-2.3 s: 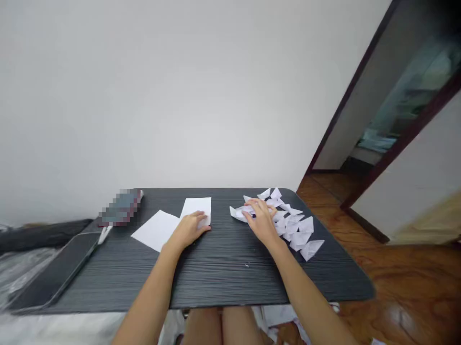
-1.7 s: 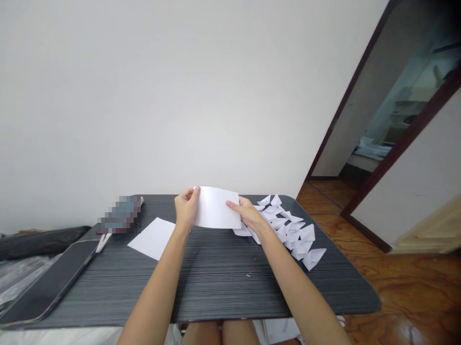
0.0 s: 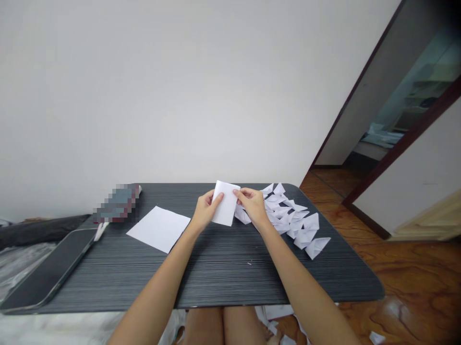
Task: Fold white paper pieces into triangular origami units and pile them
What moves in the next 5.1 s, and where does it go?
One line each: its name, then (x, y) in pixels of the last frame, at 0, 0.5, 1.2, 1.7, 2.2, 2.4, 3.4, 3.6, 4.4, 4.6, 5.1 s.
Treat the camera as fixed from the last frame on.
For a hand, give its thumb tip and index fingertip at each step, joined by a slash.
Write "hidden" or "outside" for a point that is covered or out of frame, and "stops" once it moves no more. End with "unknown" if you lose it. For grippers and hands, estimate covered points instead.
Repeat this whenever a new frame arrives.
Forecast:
white paper sheet for folding: (225, 203) (225, 204) (224, 204) (222, 207) (219, 212) (223, 206) (227, 203) (225, 198) (229, 202) stops
left hand: (224, 195)/(226, 191) (222, 194)/(225, 196) (223, 196)/(225, 195) (222, 195)/(222, 193) (213, 189)/(215, 196) (218, 191)/(219, 203) (218, 195)/(221, 200) (219, 195)/(220, 198) (213, 190)/(222, 196) (222, 196)/(225, 203) (222, 197)/(224, 202)
right hand: (234, 191)/(234, 196) (234, 191)/(235, 201) (234, 192)/(235, 202) (233, 195)/(236, 206) (228, 198)/(232, 210) (234, 193)/(234, 204) (241, 188)/(240, 198) (237, 192)/(233, 197) stops

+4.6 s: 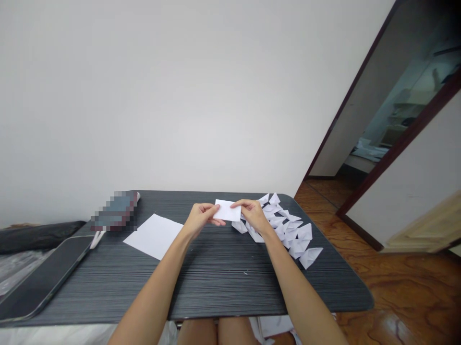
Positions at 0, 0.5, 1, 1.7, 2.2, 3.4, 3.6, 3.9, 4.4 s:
white paper sheet for folding: (228, 211) (227, 210) (233, 225) (226, 227) (214, 210) (231, 211) (227, 206) (230, 210) (230, 213)
left hand: (221, 206)/(224, 212) (221, 207)/(222, 212) (231, 222)/(227, 227) (226, 216)/(221, 226) (205, 198)/(203, 212) (221, 212)/(224, 210) (219, 208)/(221, 206) (222, 211)/(224, 206) (224, 211)/(224, 206)
right hand: (236, 207)/(231, 207) (236, 207)/(232, 207) (229, 211)/(227, 217) (225, 216)/(225, 223) (237, 201)/(237, 212) (237, 200)/(234, 207) (233, 210)/(231, 195) (231, 206)/(231, 207) (232, 207)/(238, 209)

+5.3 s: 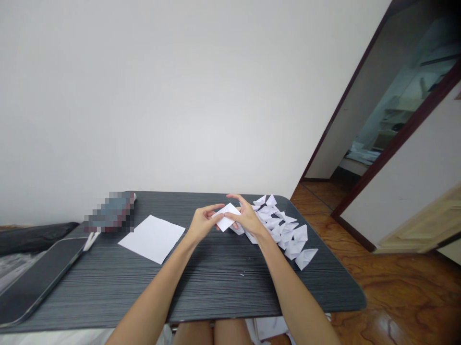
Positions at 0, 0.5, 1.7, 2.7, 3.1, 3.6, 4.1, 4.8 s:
white paper sheet for folding: (226, 216) (229, 208) (230, 219) (230, 220) (226, 220) (218, 210) (213, 223) (223, 224)
left hand: (225, 215)/(225, 205) (218, 213)/(224, 204) (220, 213)/(223, 214) (223, 217)/(223, 224) (220, 213)/(220, 221) (216, 206)/(222, 207) (213, 203)/(225, 201) (224, 217)/(226, 200)
right hand: (227, 215)/(227, 197) (235, 210)/(232, 209) (230, 216)/(226, 216) (227, 214)/(224, 215) (227, 210)/(224, 216) (222, 213)/(215, 213) (216, 214)/(212, 216) (224, 212)/(218, 214)

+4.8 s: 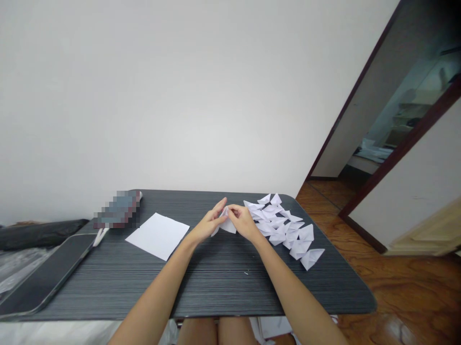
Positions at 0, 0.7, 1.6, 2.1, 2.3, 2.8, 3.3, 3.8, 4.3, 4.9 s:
white paper sheet for folding: (226, 222) (221, 207) (213, 242) (219, 233) (218, 231) (213, 227) (214, 231) stops
left hand: (228, 215)/(229, 199) (214, 209)/(222, 206) (213, 215)/(213, 217) (213, 239)/(216, 236) (213, 239)/(214, 238) (211, 236)/(210, 238) (211, 237)/(213, 240) (204, 230)/(201, 235) (209, 238)/(216, 239) (207, 232)/(205, 238)
right hand: (227, 210)/(222, 212) (228, 211)/(220, 208) (222, 235)/(219, 234) (219, 244)/(214, 232) (219, 243)/(212, 234) (217, 235)/(216, 236) (221, 234)/(217, 234) (224, 231)/(225, 229) (221, 237)/(217, 236) (225, 230)/(225, 238)

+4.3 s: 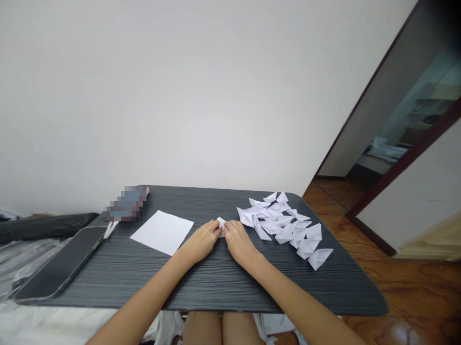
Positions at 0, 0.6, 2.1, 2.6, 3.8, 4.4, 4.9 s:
white paper sheet for folding: (221, 225) (220, 227) (218, 223) (219, 225) (213, 224) (223, 206) (227, 201)
left hand: (214, 234)/(221, 235) (213, 228)/(211, 234) (211, 225)/(213, 224) (210, 230)/(218, 233) (199, 232)/(199, 235) (212, 199)/(211, 195) (217, 201)/(221, 204)
right hand: (226, 233)/(223, 232) (231, 227)/(230, 234) (226, 224)/(222, 225) (229, 229)/(222, 230) (220, 228)/(222, 227) (229, 210)/(227, 209) (233, 203)/(232, 201)

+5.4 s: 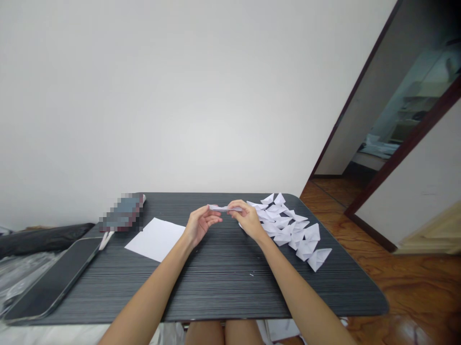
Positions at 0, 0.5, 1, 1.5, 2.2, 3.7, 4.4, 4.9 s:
white paper sheet for folding: (224, 208) (224, 208) (226, 211) (227, 220) (226, 216) (223, 206) (225, 213) (221, 216)
left hand: (209, 205)/(217, 207) (214, 208)/(219, 212) (216, 212)/(218, 208) (217, 216)/(221, 211) (215, 212)/(215, 210) (212, 209)/(211, 204) (218, 219)/(216, 220) (225, 225)/(224, 207)
right hand: (230, 212)/(229, 210) (232, 211)/(230, 208) (240, 205)/(237, 202) (237, 215)/(233, 214) (237, 211)/(232, 210) (237, 204)/(234, 209) (237, 211)/(237, 216) (231, 211)/(228, 214)

